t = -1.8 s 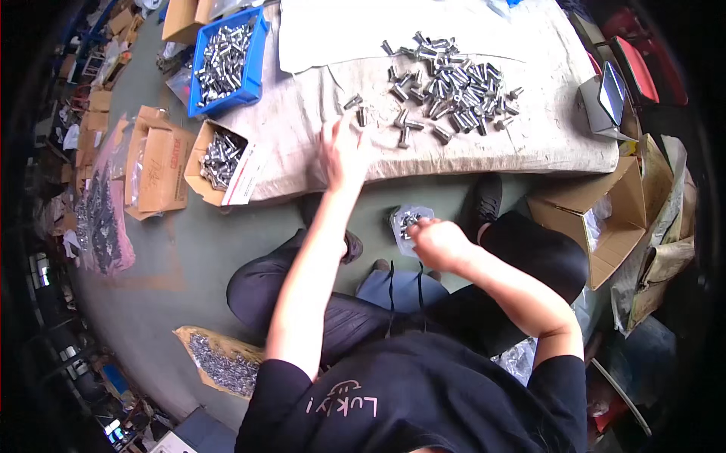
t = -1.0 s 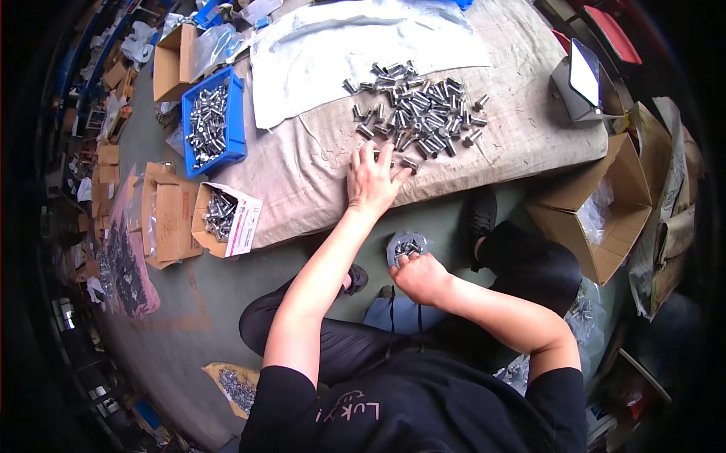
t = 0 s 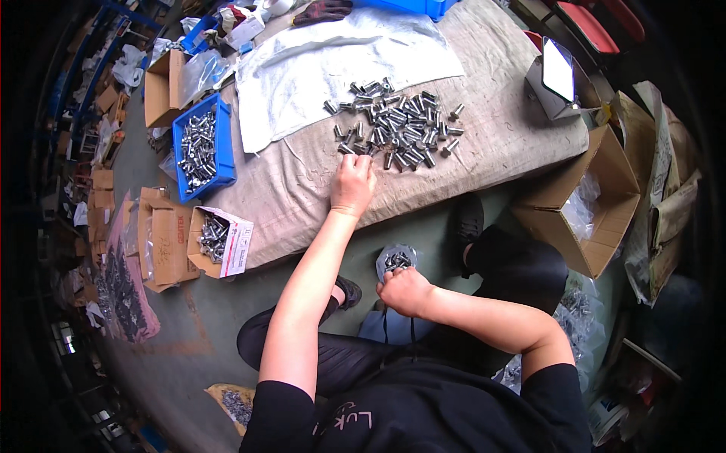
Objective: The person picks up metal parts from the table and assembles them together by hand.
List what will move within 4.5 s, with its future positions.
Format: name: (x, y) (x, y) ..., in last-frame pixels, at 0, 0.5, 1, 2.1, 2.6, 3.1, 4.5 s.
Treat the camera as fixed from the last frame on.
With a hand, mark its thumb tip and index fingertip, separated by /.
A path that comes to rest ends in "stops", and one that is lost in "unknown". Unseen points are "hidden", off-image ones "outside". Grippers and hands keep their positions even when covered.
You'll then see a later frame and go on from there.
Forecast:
handful of shiny metal bolts: (356, 169) (333, 208) (336, 292) (350, 322) (348, 322) (351, 324) (343, 305)
left hand: (369, 168)/(366, 162) (313, 188)/(331, 176) (327, 275)/(333, 253) (322, 289)/(354, 289) (316, 291)/(350, 291) (322, 289)/(353, 294) (332, 294)/(339, 283)
right hand: (392, 297)/(390, 291) (398, 275)/(395, 268) (352, 283)/(345, 269) (357, 311)/(337, 301) (358, 289)/(357, 289) (351, 304)/(346, 302) (355, 307)/(351, 299)

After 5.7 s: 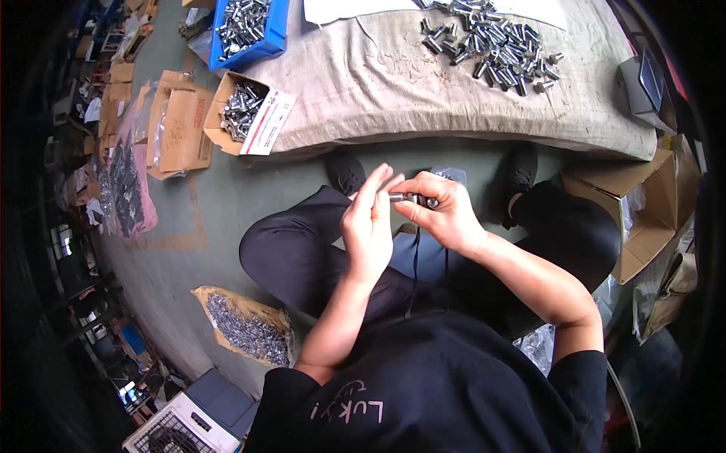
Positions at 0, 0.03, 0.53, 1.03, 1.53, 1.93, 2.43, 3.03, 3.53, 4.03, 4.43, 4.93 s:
handful of shiny metal bolts: (417, 200) (418, 199) (404, 203) (395, 197) (389, 202) (400, 180) (403, 165) (387, 197) (394, 154) (415, 119) (429, 102) (461, 96)
left hand: (382, 189)/(380, 167) (384, 191)/(382, 171) (317, 171)/(316, 169) (317, 181)/(341, 190) (331, 192)/(346, 193) (304, 189)/(327, 191) (299, 190)/(315, 204) (343, 193)/(341, 177) (353, 157)/(350, 147) (401, 116)/(390, 89) (388, 90)/(395, 79) (440, 77)/(466, 87)
right hand: (399, 210)/(394, 192) (398, 208)/(394, 190) (388, 216)/(386, 200) (369, 209)/(371, 195) (366, 201)/(361, 193) (372, 179)/(375, 173) (374, 173)/(379, 169) (362, 208)/(363, 141) (369, 158)/(375, 125) (413, 94)/(402, 87) (431, 69)/(431, 74) (446, 70)/(442, 70)

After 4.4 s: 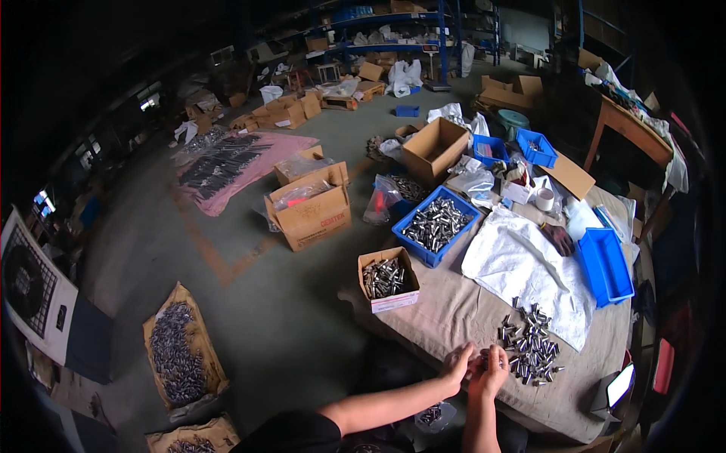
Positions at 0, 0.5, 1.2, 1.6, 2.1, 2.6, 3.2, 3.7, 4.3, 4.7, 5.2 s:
handful of shiny metal bolts: (479, 361) (493, 367) (479, 359) (481, 362) (490, 362) (486, 362) (485, 363) (484, 365) (485, 366) (485, 372) (482, 378)
left hand: (465, 342)/(471, 338) (489, 350)/(498, 363) (469, 340)/(484, 350) (480, 345)/(492, 357) (488, 351)/(497, 355) (487, 351)/(496, 355) unknown
right hand: (494, 347)/(492, 349) (498, 351)/(497, 349) (485, 350)/(486, 348) (477, 349)/(479, 348) (488, 352)/(489, 345) (488, 354)/(488, 345) (488, 359)/(491, 345) stops

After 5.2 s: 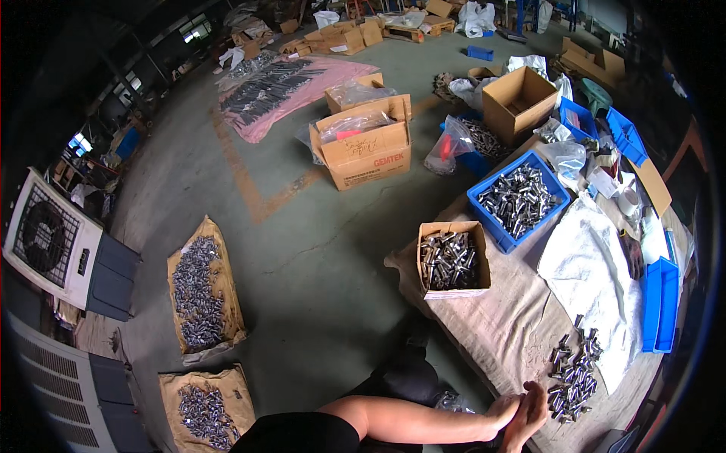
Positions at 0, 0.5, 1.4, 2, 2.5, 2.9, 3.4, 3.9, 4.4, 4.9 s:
handful of shiny metal bolts: (520, 407) (511, 412) (514, 406) (517, 406) (498, 391) (445, 413) (438, 423) (429, 422) stops
left hand: (520, 398)/(527, 404) (515, 398)/(526, 399) (515, 396)/(525, 401) (521, 394)/(529, 401) (506, 368)/(506, 382) (448, 392)/(454, 400) (442, 402)/(454, 408) (432, 410)/(445, 409) (429, 408)/(442, 407) (436, 416)/(440, 410)
right hand: (532, 393)/(530, 385) (521, 396)/(521, 387) (524, 391)/(523, 383) (528, 397)/(528, 390) (511, 397)/(517, 388) (455, 420)/(460, 412) (448, 430)/(457, 419) (462, 428)/(459, 420) (461, 432)/(456, 424) (439, 433)/(446, 425)

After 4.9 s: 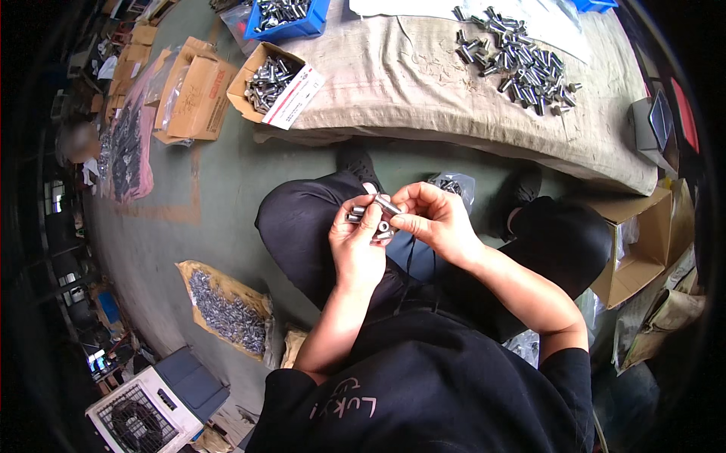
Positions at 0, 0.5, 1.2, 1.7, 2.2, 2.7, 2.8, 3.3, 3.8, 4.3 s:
handful of shiny metal bolts: (372, 220) (368, 222) (373, 224) (381, 235) (382, 240) (384, 258) (397, 263) (399, 238) (388, 242) (381, 241)
left hand: (373, 206)/(369, 196) (368, 215)/(366, 187) (366, 210)/(378, 189) (383, 218)/(377, 201) (381, 221)/(376, 203) (388, 224)/(387, 224) (405, 230)/(401, 232) (403, 224)/(396, 214) (390, 232)/(384, 216) (377, 221)/(370, 200)
right hand: (394, 220)/(397, 205) (416, 205)/(410, 197) (407, 216)/(396, 207) (406, 206)/(399, 212) (407, 215)/(400, 202) (420, 195)/(402, 183) (417, 189)/(397, 179) (421, 187)/(397, 184) (409, 202)/(396, 206) (408, 206)/(395, 202)

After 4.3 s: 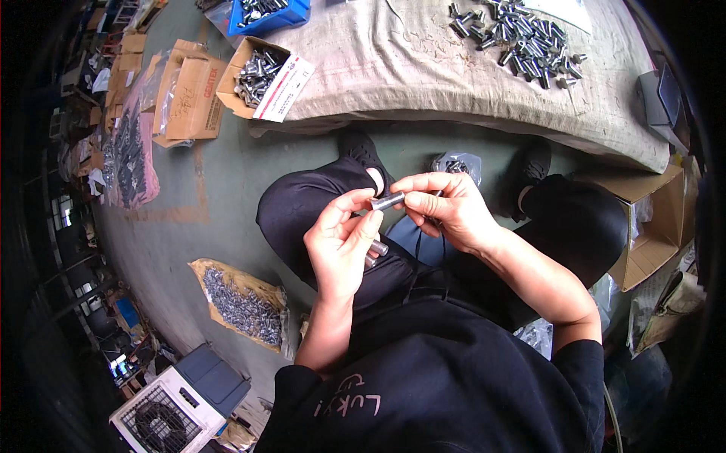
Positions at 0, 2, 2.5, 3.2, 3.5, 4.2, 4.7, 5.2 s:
handful of shiny metal bolts: (381, 232) (432, 217) (433, 203) (431, 208) (417, 217) (425, 199) (438, 222) (456, 186)
left hand: (375, 212)/(367, 190) (368, 187)/(360, 163) (373, 197)/(380, 195) (370, 196)/(360, 169) (367, 184)/(358, 161) (383, 207)/(377, 188) (414, 221)/(425, 215) (445, 181)/(434, 168)
right hand: (408, 194)/(394, 190) (409, 202)/(404, 205) (405, 209)/(400, 193) (417, 188)/(410, 186) (394, 222)/(387, 209) (406, 207)/(399, 193) (426, 193)/(419, 198) (453, 169)/(452, 170)

